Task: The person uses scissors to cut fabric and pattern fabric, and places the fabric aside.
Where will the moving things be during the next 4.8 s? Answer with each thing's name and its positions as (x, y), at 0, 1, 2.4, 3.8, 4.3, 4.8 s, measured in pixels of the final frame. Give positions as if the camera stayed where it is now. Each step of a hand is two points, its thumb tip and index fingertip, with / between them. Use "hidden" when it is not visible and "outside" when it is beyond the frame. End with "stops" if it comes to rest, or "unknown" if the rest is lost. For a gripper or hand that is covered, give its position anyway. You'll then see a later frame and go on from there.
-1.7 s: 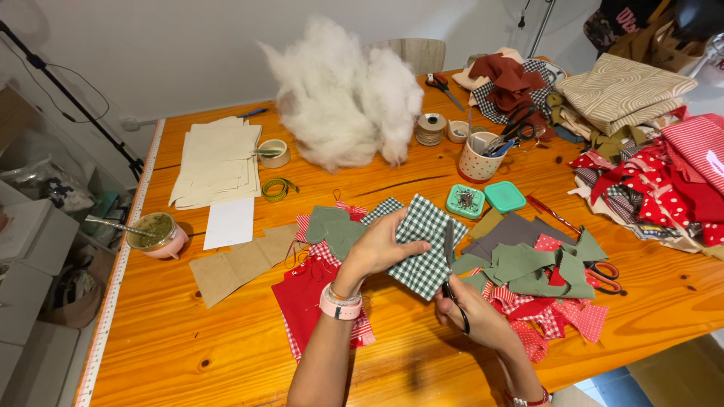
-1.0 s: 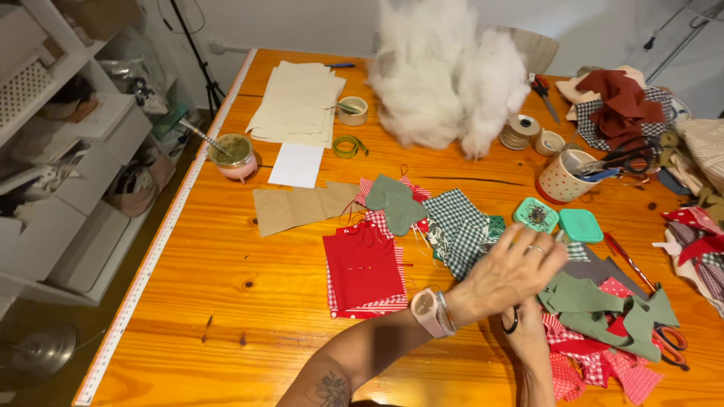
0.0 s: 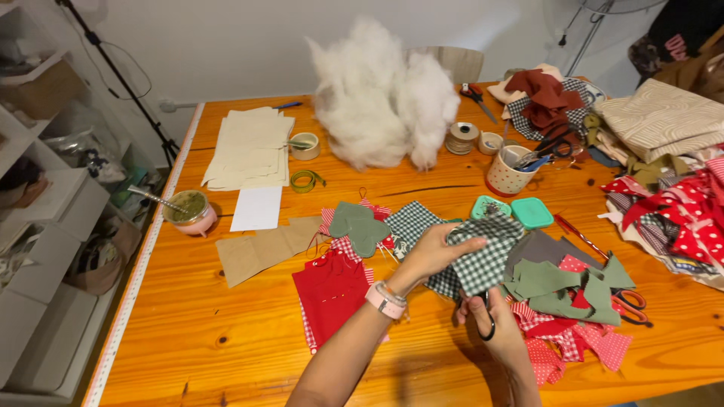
black-handled fabric scissors: (484, 296) (461, 278) (469, 267) (477, 268) stops
green and white gingham fabric piece: (484, 251) (464, 243) (462, 239) (457, 248) (445, 244) (465, 231)
left hand: (485, 242)/(479, 250) (473, 229)/(449, 224) (465, 220)/(461, 223) (466, 230)/(462, 228) (450, 214)/(451, 225) (466, 225)/(454, 231)
right hand: (473, 293)/(473, 304) (465, 287)/(443, 293) (452, 281)/(452, 288) (469, 279)/(459, 286) (461, 300)/(468, 304) (459, 284)/(460, 286)

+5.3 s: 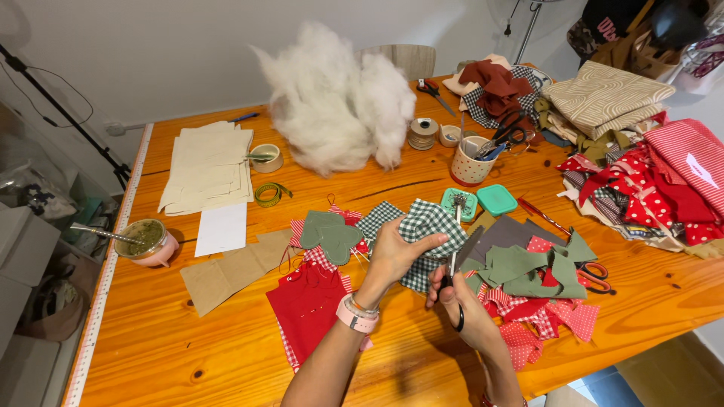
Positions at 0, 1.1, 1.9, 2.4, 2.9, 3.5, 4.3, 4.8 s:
black-handled fabric scissors: (450, 274) (448, 278) (449, 280) (450, 277) (470, 292) (546, 271) (463, 198) (454, 331)
green and white gingham fabric piece: (431, 234) (423, 239) (423, 242) (423, 244) (416, 245) (416, 238) (431, 258) (425, 239)
left hand: (446, 237)/(432, 236) (439, 236)/(426, 219) (436, 235)/(422, 216) (436, 241)/(417, 217) (427, 236)/(415, 218) (420, 226)/(414, 227) (447, 256)/(437, 256) (434, 233)/(417, 244)
right hand: (446, 287)/(433, 286) (432, 297)/(435, 299) (436, 303)/(441, 302) (439, 303)/(444, 300) (460, 328)/(463, 317) (527, 298)/(507, 279) (447, 227)/(455, 216) (462, 349)/(445, 355)

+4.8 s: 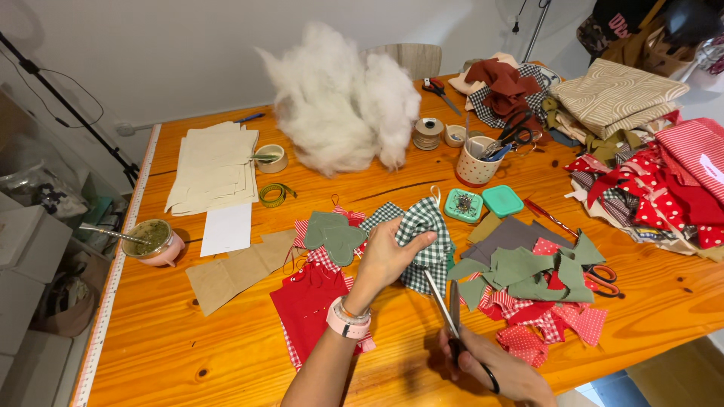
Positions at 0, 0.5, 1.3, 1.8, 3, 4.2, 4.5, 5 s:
black-handled fabric scissors: (454, 333) (460, 284) (456, 279) (457, 285) (504, 228) (502, 243) (488, 239) (499, 243)
left hand: (434, 235)/(416, 246) (449, 258)/(426, 235) (442, 258)/(420, 237) (439, 254)/(424, 233) (434, 234)/(433, 231) (409, 214)/(418, 201) (418, 217)/(431, 213) (410, 214)/(421, 206)
right hand: (460, 352)/(445, 357) (450, 310)/(454, 307) (448, 307)/(453, 300) (443, 319)/(456, 306) (461, 241)/(474, 235) (458, 255)/(477, 246) (451, 252)/(467, 242) (455, 245)/(479, 240)

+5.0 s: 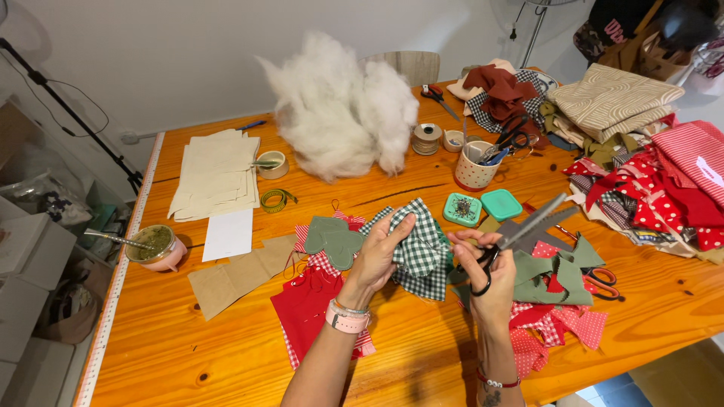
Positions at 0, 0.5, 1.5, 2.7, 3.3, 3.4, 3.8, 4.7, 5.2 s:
black-handled fabric scissors: (500, 245) (495, 254) (498, 261) (468, 278) (498, 260) (498, 258) (455, 339) (457, 289) (451, 285)
green and white gingham fabric piece: (417, 243) (426, 253) (422, 248) (416, 253) (430, 256) stops
left hand: (411, 217)/(422, 209) (427, 226)/(435, 222) (403, 222)/(406, 215) (413, 214)/(409, 233) (438, 250)/(437, 246) (435, 248)/(435, 243) (438, 249)/(431, 241) (435, 260)/(414, 236) (437, 259)/(423, 235)
right hand: (456, 247)/(480, 243) (450, 256)/(480, 255) (454, 260)/(480, 265) (432, 288)/(449, 286) (460, 268)/(477, 266) (464, 269)/(478, 267) (461, 359)/(443, 359) (446, 323)/(460, 316) (441, 311)/(443, 309)

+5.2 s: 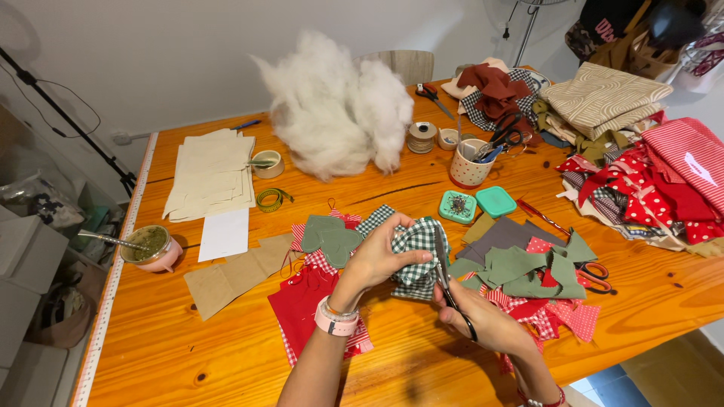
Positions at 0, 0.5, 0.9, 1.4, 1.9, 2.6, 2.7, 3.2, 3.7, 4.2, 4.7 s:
black-handled fabric scissors: (445, 283) (438, 269) (440, 272) (440, 273) (444, 276) (443, 275) (442, 277) (446, 279) (447, 282) (449, 288) (444, 282)
green and white gingham fabric piece: (420, 253) (424, 242) (423, 252) (419, 251) (424, 255) (408, 246) (407, 244) (413, 251) (404, 248) (413, 249) (418, 252)
left hand: (431, 257)/(417, 233) (433, 233)/(420, 223) (435, 242)/(428, 247) (426, 229)/(424, 237) (431, 235)/(414, 234) (417, 223)/(400, 207) (416, 219)/(396, 204) (428, 228)/(415, 221) (420, 230)/(408, 219) (425, 226)/(418, 234) (428, 232)/(426, 229)
right hand: (435, 308)/(438, 307) (422, 286)/(419, 289) (436, 286)/(426, 289) (424, 289)/(426, 294) (438, 291)/(425, 275) (429, 300)/(434, 299) (429, 300)/(434, 300) (445, 299)/(431, 294) (433, 309)/(446, 307) (440, 313)/(441, 308) (443, 309)/(435, 301)

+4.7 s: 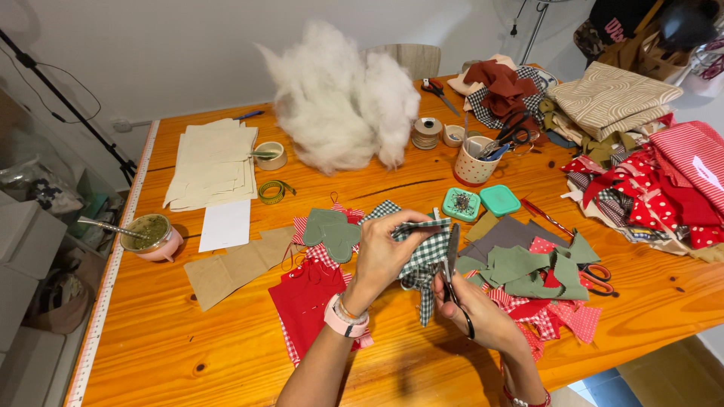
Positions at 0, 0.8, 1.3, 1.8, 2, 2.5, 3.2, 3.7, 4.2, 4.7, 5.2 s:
green and white gingham fabric piece: (423, 249) (424, 250) (420, 245) (422, 250) (421, 249) (422, 253) (423, 255) (423, 255) (423, 256) (422, 259) (423, 264)
left hand: (434, 229)/(432, 226) (437, 229)/(427, 229) (428, 220)/(414, 231) (435, 237)/(415, 244) (433, 235)/(406, 243) (434, 241)/(418, 232) (434, 240)/(413, 249) (434, 240)/(405, 248) (434, 244)/(413, 253) (433, 252)/(416, 255) (430, 241)/(424, 245)
right hand: (446, 306)/(437, 298) (446, 310)/(439, 302) (439, 300)/(443, 298) (445, 304)/(447, 295) (443, 300)/(447, 295) (445, 309)/(451, 297) (449, 305)/(450, 297) (444, 307)/(449, 294) (444, 307)/(441, 281) (439, 315)/(432, 281) (438, 314)/(428, 266)

